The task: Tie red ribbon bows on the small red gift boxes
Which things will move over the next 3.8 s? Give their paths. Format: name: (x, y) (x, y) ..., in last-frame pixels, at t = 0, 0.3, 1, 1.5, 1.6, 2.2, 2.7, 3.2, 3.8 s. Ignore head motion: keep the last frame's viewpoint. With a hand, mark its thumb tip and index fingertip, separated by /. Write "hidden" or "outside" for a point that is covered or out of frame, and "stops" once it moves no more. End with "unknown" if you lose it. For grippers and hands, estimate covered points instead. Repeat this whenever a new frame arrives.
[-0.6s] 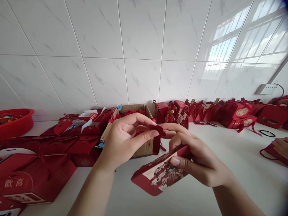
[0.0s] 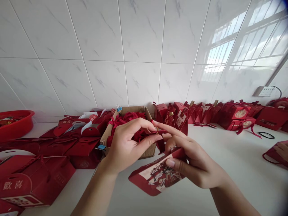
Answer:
small red gift box with cartoon couple: (158, 173) (161, 171) (181, 151) (179, 149) (177, 150) (175, 159) (178, 172) (179, 149) (162, 157)
red ribbon: (158, 137) (157, 136) (173, 148) (160, 140) (161, 140) (162, 141) (163, 139) (158, 133) (143, 140)
left hand: (156, 136)/(155, 133) (155, 133)/(154, 133) (162, 147)/(177, 153) (165, 145)/(180, 148) (165, 145)/(177, 147) (162, 140)/(161, 134) (168, 144)/(159, 129) unknown
right hand: (168, 161)/(170, 161) (171, 158)/(174, 157) (181, 138)/(179, 135) (176, 142)/(171, 139) (176, 143)/(170, 141) (168, 152)/(175, 143) (166, 143)/(172, 138) (178, 128)/(187, 125) (162, 159)/(171, 156)

